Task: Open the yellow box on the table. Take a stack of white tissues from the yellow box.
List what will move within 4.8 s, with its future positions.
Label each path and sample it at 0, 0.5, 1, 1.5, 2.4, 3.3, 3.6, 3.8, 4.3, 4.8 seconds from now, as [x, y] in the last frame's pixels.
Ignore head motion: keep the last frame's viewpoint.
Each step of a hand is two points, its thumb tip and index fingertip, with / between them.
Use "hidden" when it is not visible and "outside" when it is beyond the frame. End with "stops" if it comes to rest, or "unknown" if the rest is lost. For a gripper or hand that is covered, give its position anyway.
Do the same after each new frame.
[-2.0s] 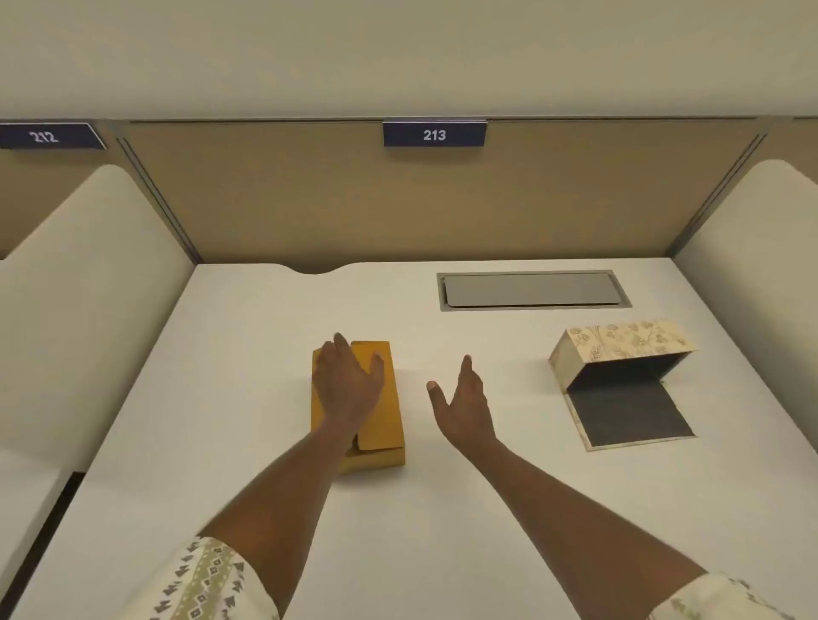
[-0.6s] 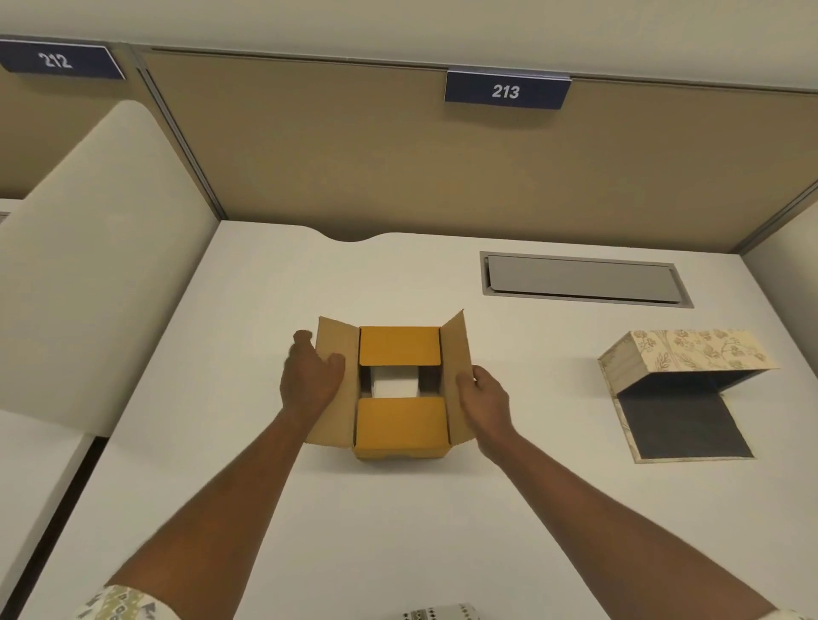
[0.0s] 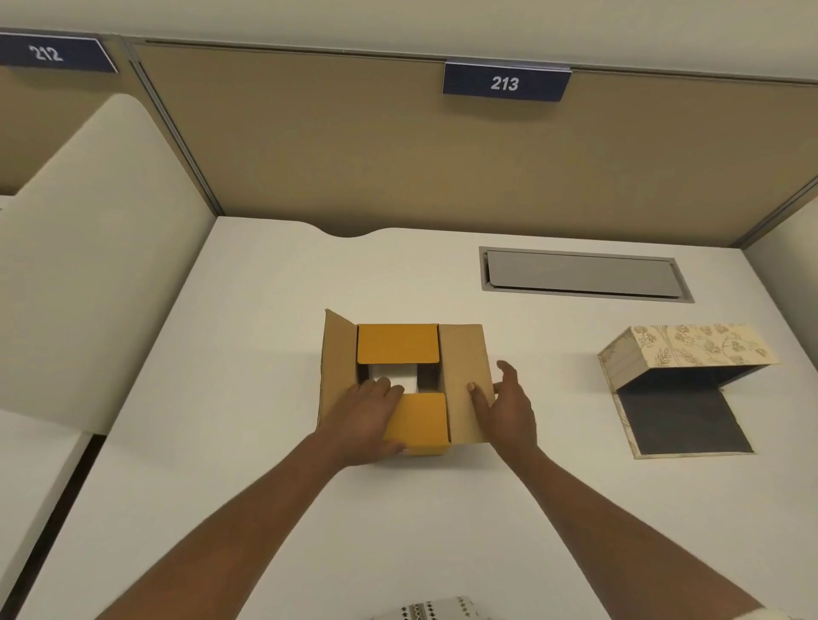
stack of white tissues: [397, 380] [397, 380] [397, 380] [392, 378] [395, 376] [401, 388] [399, 387] [398, 386] [398, 383] [442, 372]
left hand: [408, 445]/[400, 390] [431, 483]/[412, 475] [408, 383]/[383, 363] [396, 394]/[378, 398] [405, 396]/[372, 390] [409, 383]/[413, 394] [407, 384]/[410, 395] [399, 382]/[406, 391] [381, 361]/[403, 381] [394, 346]/[391, 356]
right hand: [473, 382]/[499, 364] [465, 395]/[465, 374] [415, 380]/[420, 367] [409, 393]/[408, 401] [406, 387]/[400, 402] [404, 377]/[401, 394] [404, 377]/[399, 392] [400, 377]/[399, 391] [401, 380]/[402, 392] [457, 374]/[456, 388]

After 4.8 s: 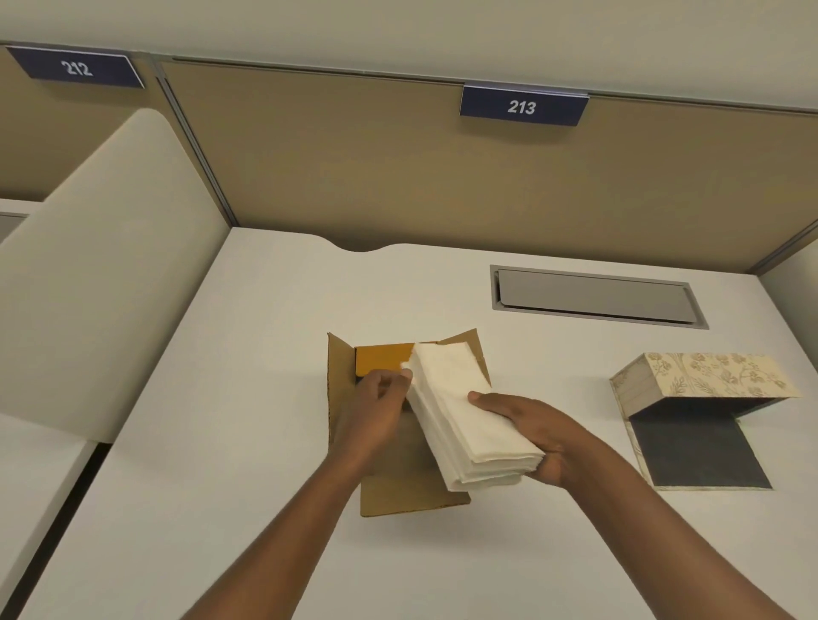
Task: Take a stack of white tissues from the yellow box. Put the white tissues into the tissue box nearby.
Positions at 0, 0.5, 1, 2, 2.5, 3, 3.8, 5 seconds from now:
yellow cardboard box: [404, 422] [405, 418] [410, 408] [414, 414] [416, 416] stops
stack of white tissues: [468, 415] [536, 381] [517, 398] [466, 407] [463, 403] [584, 421] [720, 470] [713, 442]
left hand: [405, 367]/[401, 376] [420, 541]/[360, 407] [373, 452]/[346, 423] [426, 433]/[395, 376] [423, 444]/[402, 422] [586, 460]/[543, 431] [658, 459]/[652, 449] [669, 465]/[649, 413]
right hand: [469, 399]/[467, 412] [550, 382]/[530, 378] [528, 395]/[512, 394] [479, 406]/[457, 407] [476, 400]/[460, 399] [580, 420]/[566, 399] [774, 471]/[760, 452] [746, 474]/[752, 424]

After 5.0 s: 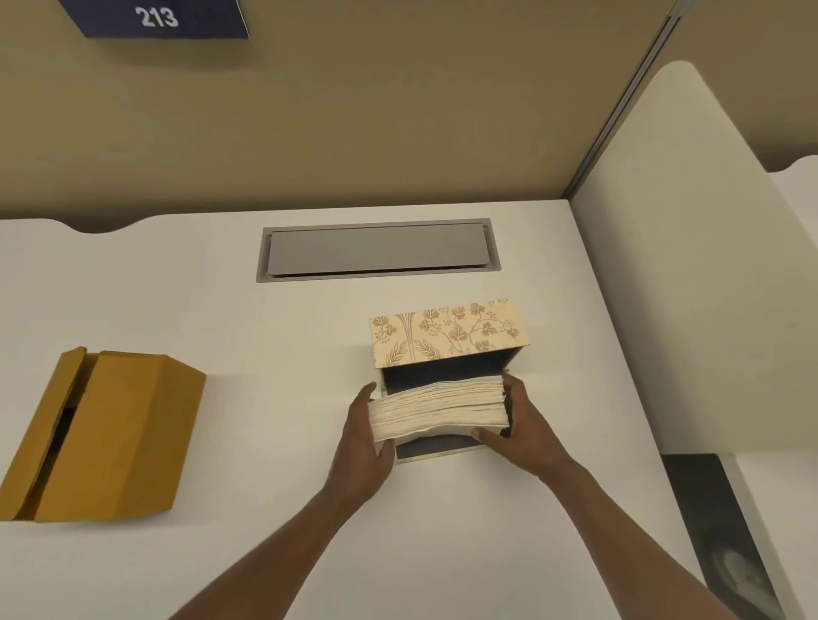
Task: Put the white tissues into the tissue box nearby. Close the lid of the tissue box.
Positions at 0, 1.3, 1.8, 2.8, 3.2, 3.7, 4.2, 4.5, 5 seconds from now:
stack of white tissues: [438, 408] [451, 387] [461, 386] [464, 385] [466, 386] [473, 386] [492, 405] stops
floral cream tissue box: [449, 367] [449, 367] [449, 367] [449, 367] [449, 367] [449, 367] [450, 361] [452, 364] [462, 384]
left hand: [393, 440]/[374, 386] [396, 423]/[385, 400] [404, 406]/[393, 405] [409, 406]/[393, 399] [409, 409]/[393, 405] [387, 371]/[355, 361] [449, 362]/[436, 309] [448, 368]/[440, 321] [442, 419]/[451, 367]
right hand: [472, 436]/[490, 379] [487, 405]/[503, 366] [494, 388]/[510, 367] [495, 395]/[516, 367] [496, 397]/[514, 370] [499, 395]/[524, 368] [517, 417]/[523, 432] [506, 425]/[529, 430] [518, 427]/[508, 428]

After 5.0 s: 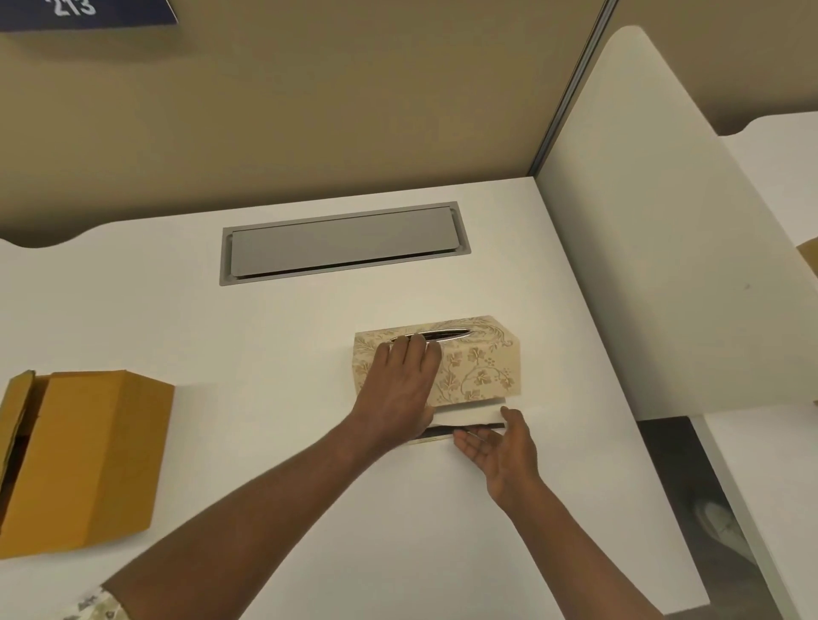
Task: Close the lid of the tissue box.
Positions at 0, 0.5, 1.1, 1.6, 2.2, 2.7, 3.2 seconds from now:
floral cream tissue box: [438, 371] [436, 366] [438, 372] [439, 382] [439, 396] [441, 397] [433, 386]
left hand: [419, 409]/[424, 355] [427, 396]/[425, 335] [419, 411]/[425, 360] [428, 428]/[431, 393] [415, 430]/[431, 428] [425, 443]/[344, 386] [412, 441]/[363, 384]
right hand: [496, 409]/[487, 411] [480, 414]/[499, 406] [484, 400]/[506, 400] [495, 420]/[496, 413] [509, 410]/[529, 413] [491, 404]/[510, 403] [483, 394]/[506, 393]

